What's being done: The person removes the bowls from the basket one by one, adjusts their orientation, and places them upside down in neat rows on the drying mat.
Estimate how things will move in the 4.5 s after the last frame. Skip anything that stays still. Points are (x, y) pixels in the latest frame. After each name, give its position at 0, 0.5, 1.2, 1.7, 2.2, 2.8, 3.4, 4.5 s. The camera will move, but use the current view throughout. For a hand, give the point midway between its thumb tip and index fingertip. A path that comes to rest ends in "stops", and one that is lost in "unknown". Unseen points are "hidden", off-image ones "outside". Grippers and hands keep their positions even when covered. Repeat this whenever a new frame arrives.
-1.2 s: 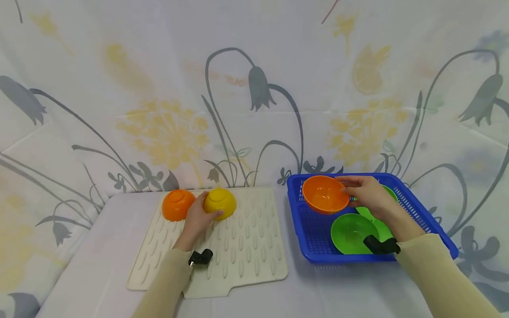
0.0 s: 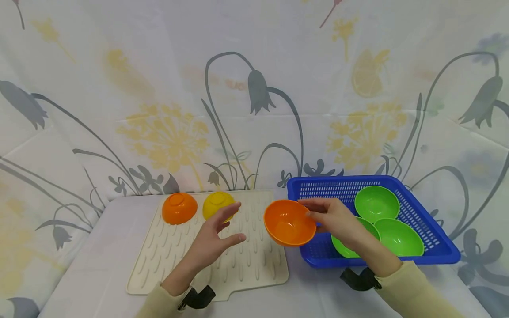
orange plastic bowl: (290, 223) (274, 232) (268, 235) (265, 233) (265, 232) (261, 229) (262, 234) (254, 230)
left hand: (245, 219) (262, 233) (258, 231) stops
right hand: (304, 208) (290, 216) (285, 219) (284, 220) (284, 222) (280, 220) (280, 220) (268, 224)

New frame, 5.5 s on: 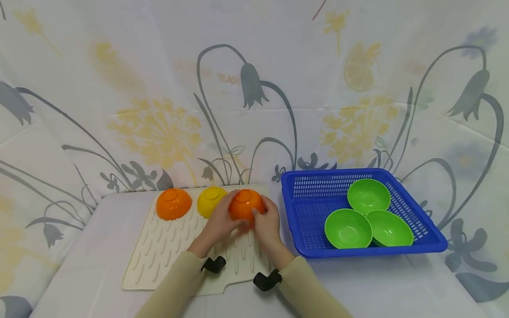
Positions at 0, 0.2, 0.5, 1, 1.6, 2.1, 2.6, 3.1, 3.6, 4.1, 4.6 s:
right hand: (260, 202) (260, 199) (262, 199) (260, 197) (261, 196) (251, 186) (255, 174) (300, 176) (325, 178) (337, 200) (340, 214)

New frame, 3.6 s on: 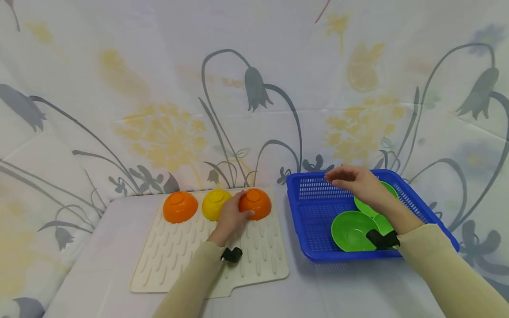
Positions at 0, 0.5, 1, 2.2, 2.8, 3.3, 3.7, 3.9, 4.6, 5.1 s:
green plastic bowl: (355, 232) (355, 232) (355, 232) (352, 224) (347, 214) (336, 209) (319, 216) (306, 219) (276, 229) (269, 235)
left hand: (252, 201) (252, 201) (252, 201) (252, 201) (252, 199) (254, 200) (265, 210) (271, 221) (269, 227) (259, 231)
right hand: (330, 179) (344, 202) (347, 216) (350, 208) (349, 198) (341, 191) (325, 196) (312, 199) (291, 213) (286, 219)

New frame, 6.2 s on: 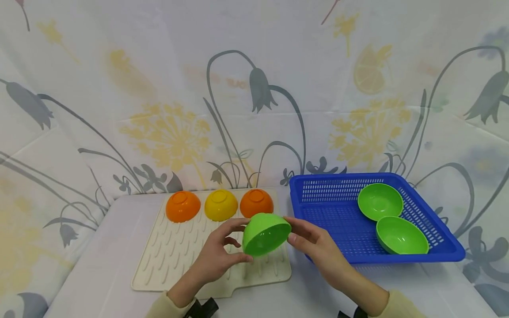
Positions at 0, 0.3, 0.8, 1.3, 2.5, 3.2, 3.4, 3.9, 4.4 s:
green plastic bowl: (266, 234) (267, 236) (268, 238) (266, 239) (255, 239) (229, 239) (222, 240) (204, 236) (187, 236)
left hand: (255, 238) (260, 244) (258, 238) (259, 239) (250, 237) (226, 238) (220, 238) (204, 233) (187, 232)
right hand: (288, 225) (287, 223) (286, 223) (285, 223) (274, 232) (245, 235) (238, 235) (222, 233) (204, 231)

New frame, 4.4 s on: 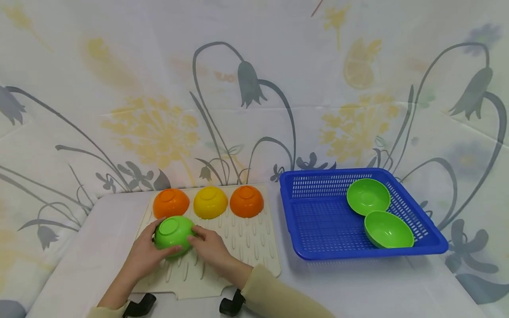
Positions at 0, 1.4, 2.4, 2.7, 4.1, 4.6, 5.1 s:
green plastic bowl: (175, 236) (162, 242) stops
green plastic bowl: (368, 197) (368, 197) (368, 197) (368, 197) (361, 195) (354, 185) (347, 184)
left hand: (176, 231) (162, 239) stops
right hand: (193, 230) (187, 232) (271, 171) (329, 160) (369, 179) (366, 172) (358, 173)

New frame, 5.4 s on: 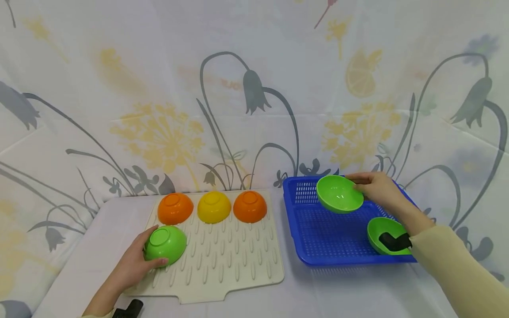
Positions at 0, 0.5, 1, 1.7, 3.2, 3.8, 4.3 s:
green plastic bowl: (340, 193) (326, 204) (305, 216) (274, 236) (260, 239) (251, 234) (254, 241)
left hand: (167, 242) (168, 238) (184, 224) (241, 235) (249, 241) (243, 241) (248, 251)
right hand: (350, 181) (336, 190) (316, 199) (287, 216) (279, 224) (271, 227) (267, 228)

